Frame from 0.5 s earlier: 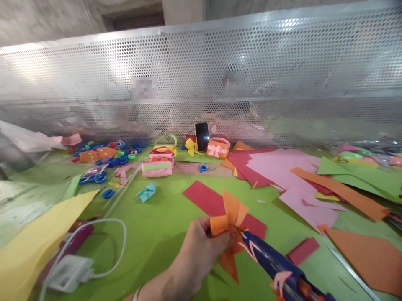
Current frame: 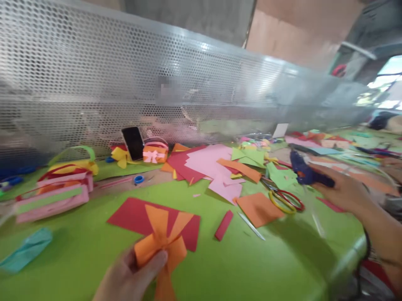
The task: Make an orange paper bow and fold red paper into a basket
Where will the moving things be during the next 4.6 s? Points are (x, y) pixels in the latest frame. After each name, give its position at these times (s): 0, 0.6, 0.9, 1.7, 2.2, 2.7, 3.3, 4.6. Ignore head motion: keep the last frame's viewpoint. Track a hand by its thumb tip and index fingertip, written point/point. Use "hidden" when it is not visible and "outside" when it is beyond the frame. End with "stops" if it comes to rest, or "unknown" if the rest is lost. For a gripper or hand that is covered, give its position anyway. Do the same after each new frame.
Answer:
orange paper bow: (163, 247) (168, 257) (171, 253) (173, 264) (175, 267) (172, 265) (171, 263) (169, 257)
left hand: (171, 249)/(166, 241) (178, 261)/(176, 248) (177, 261)/(178, 251) (177, 268)/(177, 255) (179, 269)/(175, 259) (181, 266)/(178, 264) (174, 252)/(171, 269) (168, 249)/(164, 248)

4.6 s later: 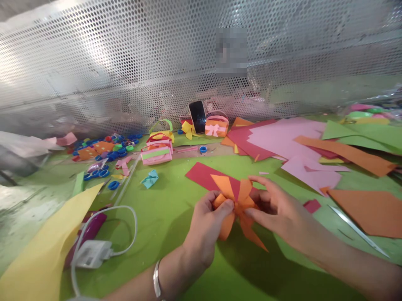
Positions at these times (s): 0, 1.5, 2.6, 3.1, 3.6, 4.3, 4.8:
orange paper bow: (237, 207) (237, 210) (233, 201) (232, 203) (233, 205) (238, 210) (240, 216)
red and yellow handled scissors: outside outside outside (356, 207) (313, 226) (284, 223) (282, 226)
left hand: (239, 200)/(232, 200) (246, 206)/(230, 195) (239, 206)/(230, 191) (237, 210)/(230, 195) (240, 211)/(232, 193) (249, 220)/(238, 198) (249, 225)/(237, 202)

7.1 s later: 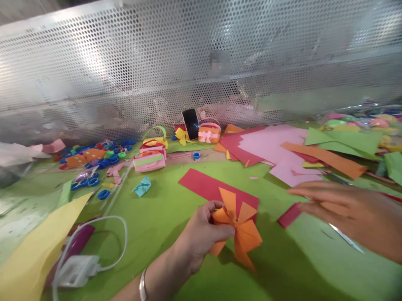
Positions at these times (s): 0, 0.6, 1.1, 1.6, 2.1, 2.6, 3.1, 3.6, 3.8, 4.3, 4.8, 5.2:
orange paper bow: (236, 226) (246, 212) (248, 186) (252, 179) (247, 187) (232, 202) (242, 218) (247, 207) (243, 205) (244, 228) (236, 219) (233, 223)
left hand: (240, 235)/(232, 212) (225, 200)/(224, 207) (226, 205)/(217, 198) (225, 201)/(222, 213) (248, 228)/(251, 225) (235, 210)/(227, 211) (250, 228)/(241, 218) unknown
right hand: (301, 205)/(290, 194) (248, 210)/(243, 200) (257, 191)/(251, 182) (255, 186)/(256, 170) (257, 197)/(256, 186) (247, 224)/(230, 200) (245, 215)/(237, 198) (248, 210)/(242, 197) (250, 210)/(241, 192) (251, 231)/(232, 195) (248, 216)/(237, 198) (245, 219)/(236, 204)

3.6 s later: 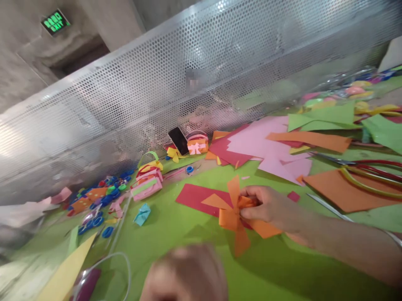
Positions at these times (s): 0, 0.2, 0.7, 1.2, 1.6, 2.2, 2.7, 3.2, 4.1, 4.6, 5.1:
orange paper bow: (237, 214) (234, 213) (239, 238) (226, 230) (226, 236) (208, 211) (210, 217) (206, 218) (213, 225) (215, 227) (217, 227)
red and yellow handled scissors: (355, 170) (355, 170) (355, 170) (355, 170) (355, 170) (355, 170) (333, 199) (309, 232) (250, 240) stops
right hand: (238, 217)/(232, 205) (239, 217)/(231, 200) (244, 239)/(222, 204) (236, 224)/(228, 207) (236, 228)/(230, 213) (289, 172)/(273, 172) unknown

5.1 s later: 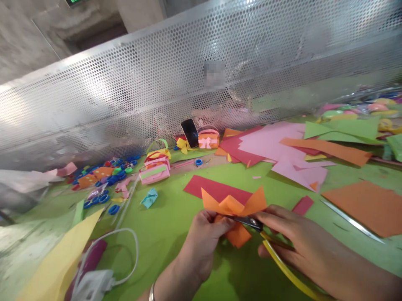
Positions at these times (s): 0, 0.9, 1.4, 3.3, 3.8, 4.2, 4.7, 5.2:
orange paper bow: (234, 214) (219, 203) (235, 216) (208, 194) (207, 194) stops
red and yellow handled scissors: (264, 234) (307, 230) (263, 215) (256, 220) (256, 219) (256, 217) (253, 225) (254, 227)
left hand: (245, 219)/(240, 213) (226, 207)/(218, 205) (224, 209)/(216, 190) (212, 195)/(210, 190) (211, 195)/(209, 188) (212, 196)/(210, 189) (213, 196)/(211, 191) (212, 197)/(210, 194)
right hand: (261, 243)/(238, 215) (295, 243)/(279, 224) (252, 205)/(237, 203) (251, 232)/(243, 219) unknown

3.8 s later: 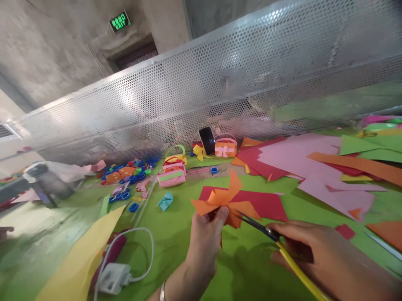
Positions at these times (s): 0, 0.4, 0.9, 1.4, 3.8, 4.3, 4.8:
orange paper bow: (226, 205) (228, 206) (224, 205) (226, 208) (236, 216) (247, 235) (257, 228)
red and yellow handled scissors: (280, 240) (281, 239) (276, 246) (277, 249) (289, 245) (297, 235) (306, 233)
left hand: (231, 206)/(228, 199) (232, 208)/(229, 200) (232, 207)/(230, 202) (231, 209)/(230, 205) (246, 219)/(242, 216) (244, 227)/(248, 231) (222, 196)/(231, 202)

